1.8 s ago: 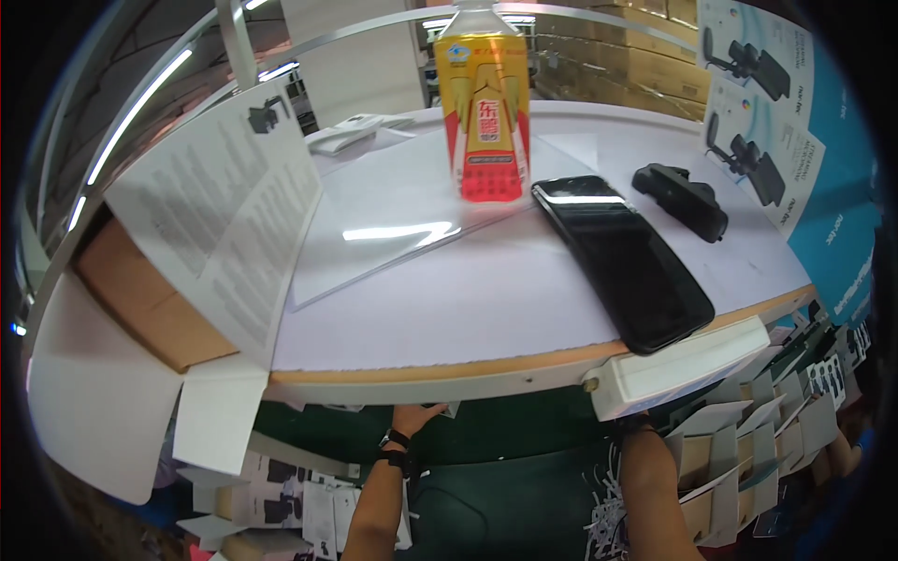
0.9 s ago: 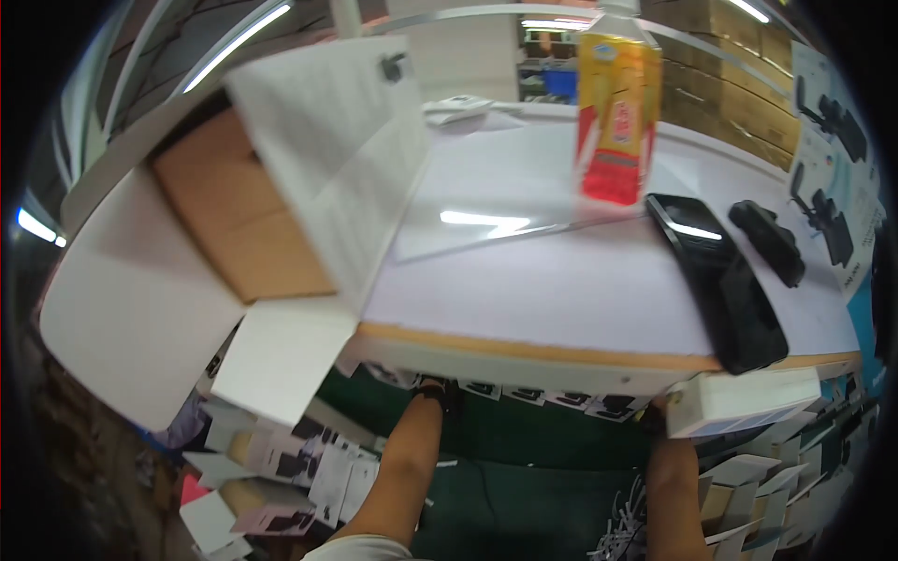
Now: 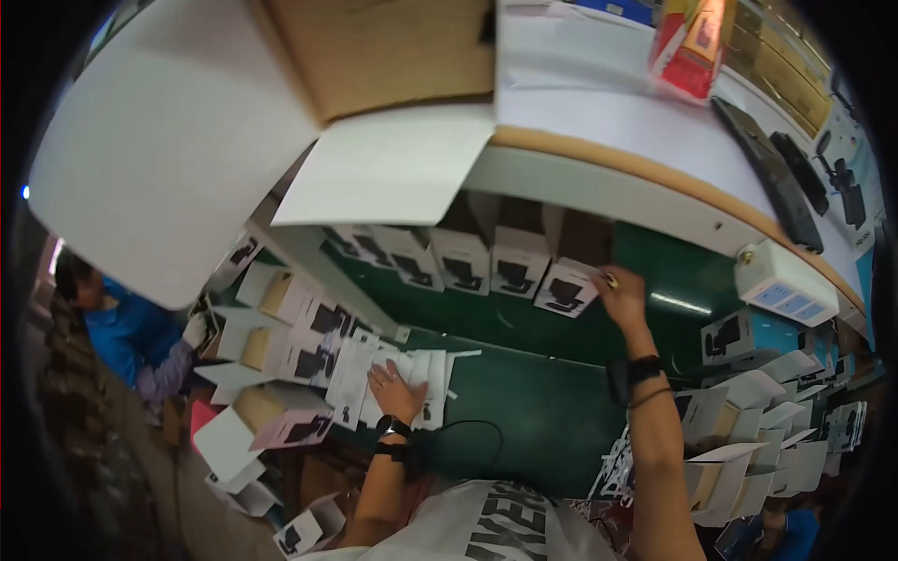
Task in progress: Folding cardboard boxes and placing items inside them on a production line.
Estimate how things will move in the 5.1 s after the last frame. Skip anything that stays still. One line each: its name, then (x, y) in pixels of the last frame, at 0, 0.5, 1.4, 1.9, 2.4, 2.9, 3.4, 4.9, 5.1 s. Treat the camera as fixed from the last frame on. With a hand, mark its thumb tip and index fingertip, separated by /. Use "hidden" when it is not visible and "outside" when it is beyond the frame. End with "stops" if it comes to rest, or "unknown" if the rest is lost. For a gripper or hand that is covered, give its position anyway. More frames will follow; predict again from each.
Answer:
white product box with blue lid: (571, 280) (536, 417) (533, 443) (537, 443) (532, 425) (533, 426) (532, 423) (513, 418) (512, 417)
small yellow utility knife: (610, 280) (511, 429) (582, 490) (583, 495) (569, 450) (599, 433) (582, 450) hidden hidden
folded white instruction leaflet: (393, 365) (383, 382) (478, 437) (486, 442) hidden hidden hidden hidden hidden
left hand: (415, 379)/(391, 361) (391, 392)/(385, 382) (477, 462)/(497, 441) (491, 468)/(505, 430) (538, 468)/(543, 424) (540, 472)/(554, 432) (542, 472)/(553, 431) (512, 476)/(523, 456) (509, 474)/(520, 455)
right hand: (593, 290)/(599, 284) (490, 422)/(504, 405) (568, 483)/(562, 479) (572, 485)/(565, 482) (554, 451)/(574, 435) (588, 424)/(595, 421) (568, 449)/(576, 443) (501, 410)/(504, 405) (492, 412)/(493, 409)

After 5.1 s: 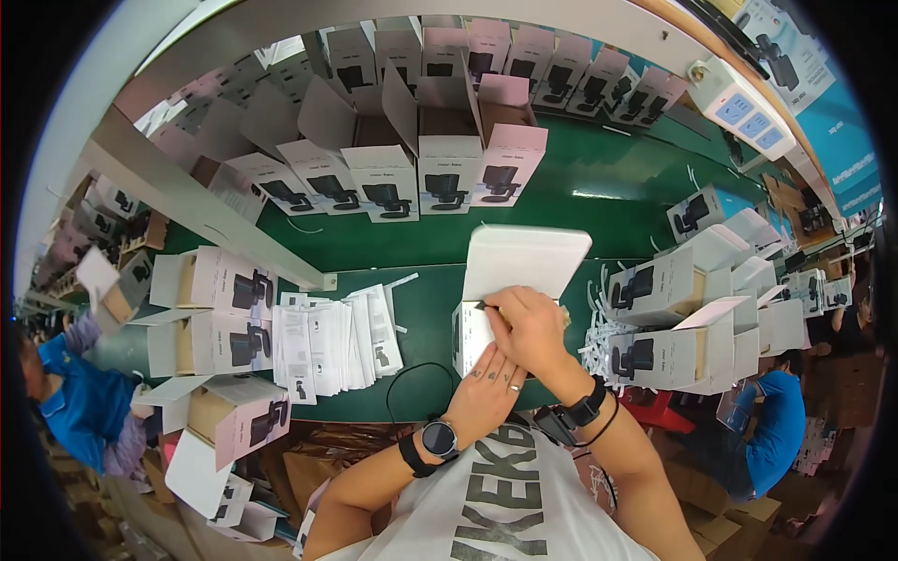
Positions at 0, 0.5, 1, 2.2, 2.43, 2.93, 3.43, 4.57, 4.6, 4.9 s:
white product box with blue lid: (505, 323) (513, 322) (505, 322) (486, 335) (482, 333) (485, 332) (661, 192) (615, 189) stops
white product box with blue lid: (508, 157) (508, 157) (508, 157) (508, 157) (508, 157) (508, 157) (508, 157) (470, 333) (462, 335) (432, 351)
small yellow utility knife: hidden (469, 318) (466, 320) hidden hidden hidden (587, 436) (569, 321) (564, 320) (548, 348)
left hand: (516, 388)/(522, 363) (509, 394)/(514, 370) (503, 397)/(512, 369) (439, 384)/(450, 355) (454, 391)/(464, 351) (468, 378)/(482, 320) (651, 206)/(647, 163) (290, 349)/(266, 339) (287, 357)/(263, 347) (279, 340)/(257, 314)
right hand: (484, 321)/(485, 317) (467, 324)/(468, 310) (469, 327)/(472, 317) (510, 382)/(521, 360) (509, 381)/(515, 359) (502, 379)/(497, 368) (576, 425)/(570, 423) (552, 319)/(561, 297) (544, 315)/(553, 292) (506, 352)/(517, 336)

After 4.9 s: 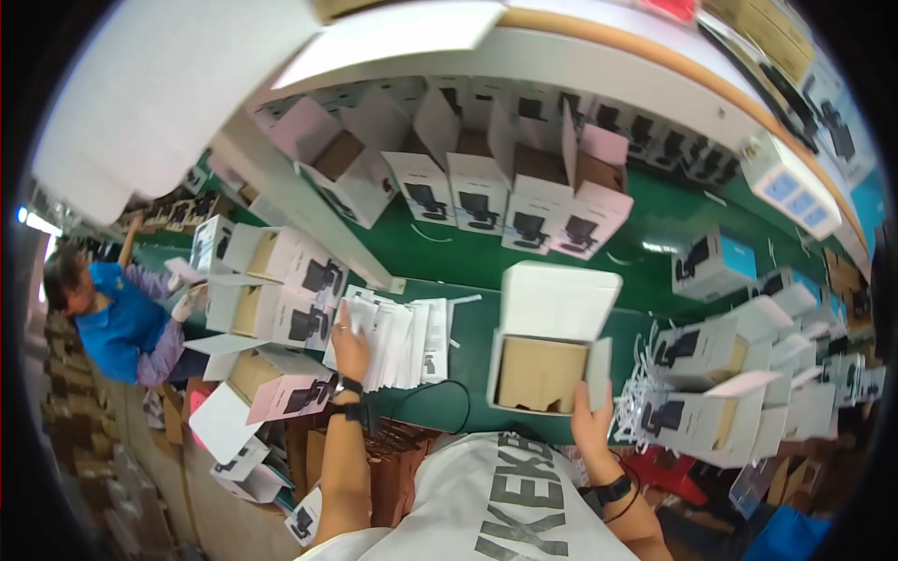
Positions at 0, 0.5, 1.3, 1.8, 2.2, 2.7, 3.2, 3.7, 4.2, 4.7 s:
white product box with blue lid: (543, 372) (542, 358) (555, 358) (555, 358) (556, 361) (560, 357) (551, 359) (510, 350) (509, 351) (501, 353)
small yellow utility knife: (618, 391) (587, 424) (598, 348) (599, 354) (600, 359) (586, 363) (595, 362) (605, 361) (617, 360) (578, 399)
folded white instruction leaflet: (347, 325) (486, 359) hidden hidden hidden hidden hidden hidden hidden hidden
left hand: (361, 331)/(346, 302) (508, 378)/(488, 346) (552, 412)/(557, 358) unknown
right hand: (581, 388)/(592, 376) (571, 424)/(571, 414) (593, 347)/(596, 343) (595, 349)/(600, 345) (582, 358)/(590, 349) (582, 372)/(588, 364) (587, 391)/(593, 373) (496, 347)/(499, 339) (607, 369)/(612, 351) (546, 399)/(548, 372)

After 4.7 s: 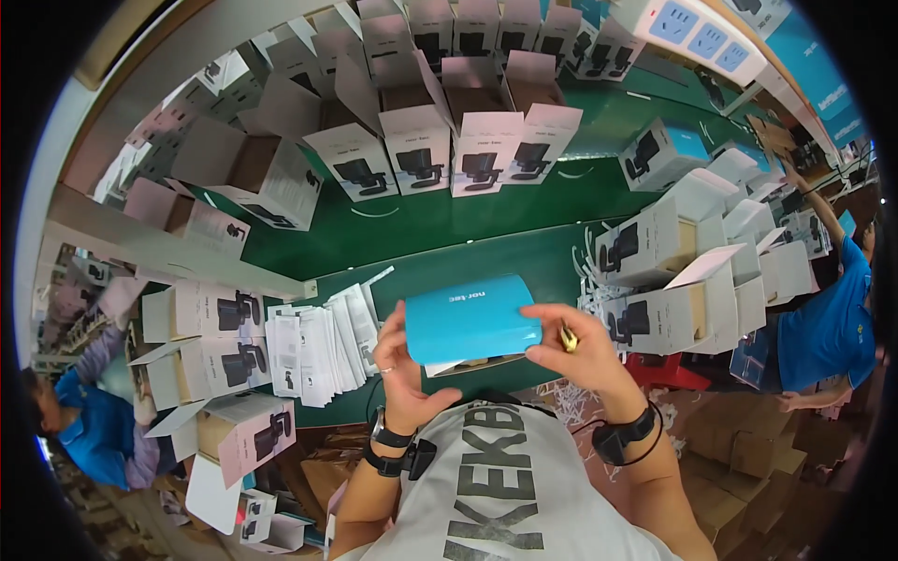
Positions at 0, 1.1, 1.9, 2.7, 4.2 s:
white product box with blue lid: (471, 323) (465, 309) (451, 311) (630, 156) (637, 166)
small yellow utility knife: (567, 337) (531, 361) hidden (593, 402) (552, 327)
left hand: (462, 386)/(436, 333) (431, 360)/(435, 333) (461, 360)/(472, 315) (635, 179)/(631, 143) (275, 342)/(261, 324)
right hand: (532, 349)/(523, 320) (507, 351)/(508, 324) (487, 354)/(485, 338) (584, 393)/(579, 392) (532, 283)/(529, 287)

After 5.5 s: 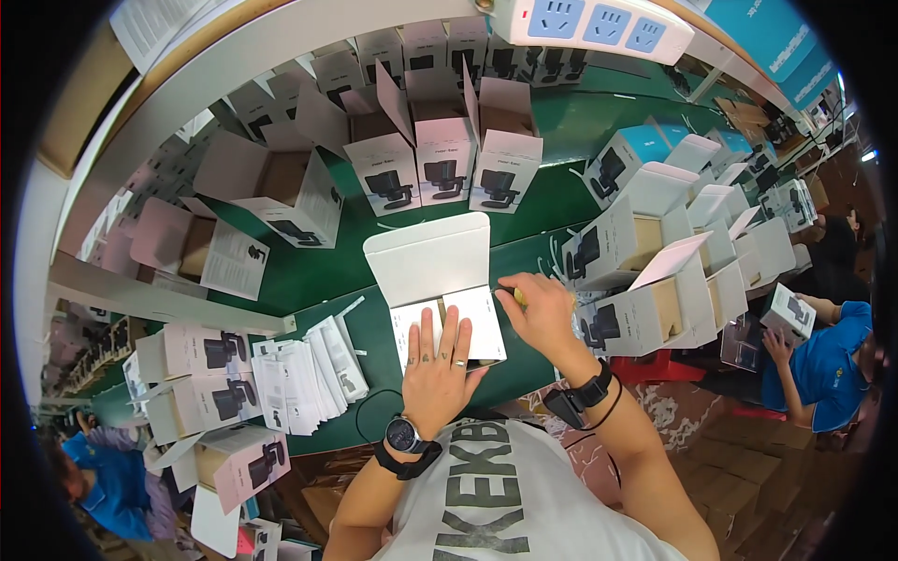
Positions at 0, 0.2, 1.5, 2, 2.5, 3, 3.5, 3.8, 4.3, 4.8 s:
white product box with blue lid: (448, 328) (450, 326) (442, 327) (436, 324) (425, 332) (414, 342) (407, 344) (403, 344) stops
small yellow utility knife: (516, 296) (517, 302) hidden (375, 330) (419, 350) (471, 372) (454, 390) (450, 394) (442, 399) (440, 395)
right hand: (502, 295)/(505, 286) (501, 303)/(505, 295) (384, 346)/(381, 341) (374, 341)/(373, 328) (496, 343)/(496, 315) (439, 382)/(433, 343) (433, 384)/(423, 355) (425, 388)/(420, 363) (425, 391)/(417, 366) (418, 392)/(409, 365)

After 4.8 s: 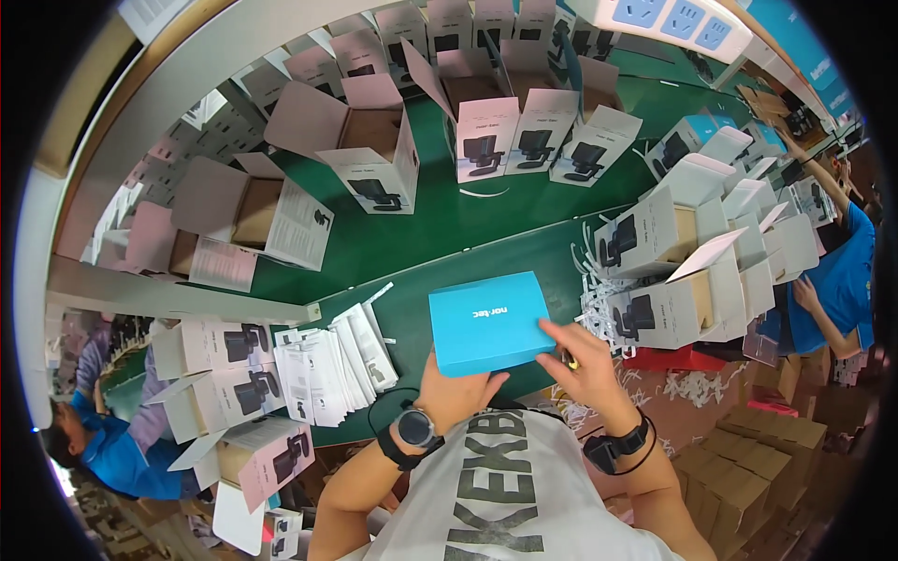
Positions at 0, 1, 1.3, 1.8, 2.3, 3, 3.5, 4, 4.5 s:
white product box with blue lid: (490, 324) (472, 320) (469, 320) (468, 324) (404, 272) (280, 246) (307, 239) (314, 225) (314, 225)
white product box with open flaps: (593, 142) (593, 142) (593, 142) (593, 142) (593, 142) (593, 142) (593, 142) (636, 143) (575, 133)
white product box with open flaps: (542, 129) (542, 129) (542, 129) (542, 129) (542, 129) (542, 129) (542, 129) (542, 129) (540, 107)
white product box with open flaps: (484, 135) (484, 135) (484, 135) (484, 135) (484, 135) (484, 135) (484, 135) (484, 135) (499, 121)
white product box with open flaps: (376, 161) (376, 161) (376, 161) (376, 161) (376, 161) (376, 161) (376, 161) (435, 168) (423, 176)
small yellow utility knife: (570, 360) hidden hidden hidden (551, 378) (544, 363) (543, 276) hidden hidden
left hand: (502, 379)/(498, 340) (436, 381)/(437, 356) (493, 366)/(487, 297) (474, 373)/(463, 295) (397, 315)/(356, 247) (286, 226)/(258, 206) (277, 231)/(267, 213) (419, 199)/(406, 178) (379, 173)/(377, 157)
right hand: (541, 361)/(538, 330) (523, 362)/(509, 346) (513, 364)/(503, 347) (513, 358)/(510, 345) (533, 362)/(527, 350) (527, 353)/(520, 350) (549, 229)/(548, 224) (638, 183)/(643, 181) (589, 170)/(583, 165)

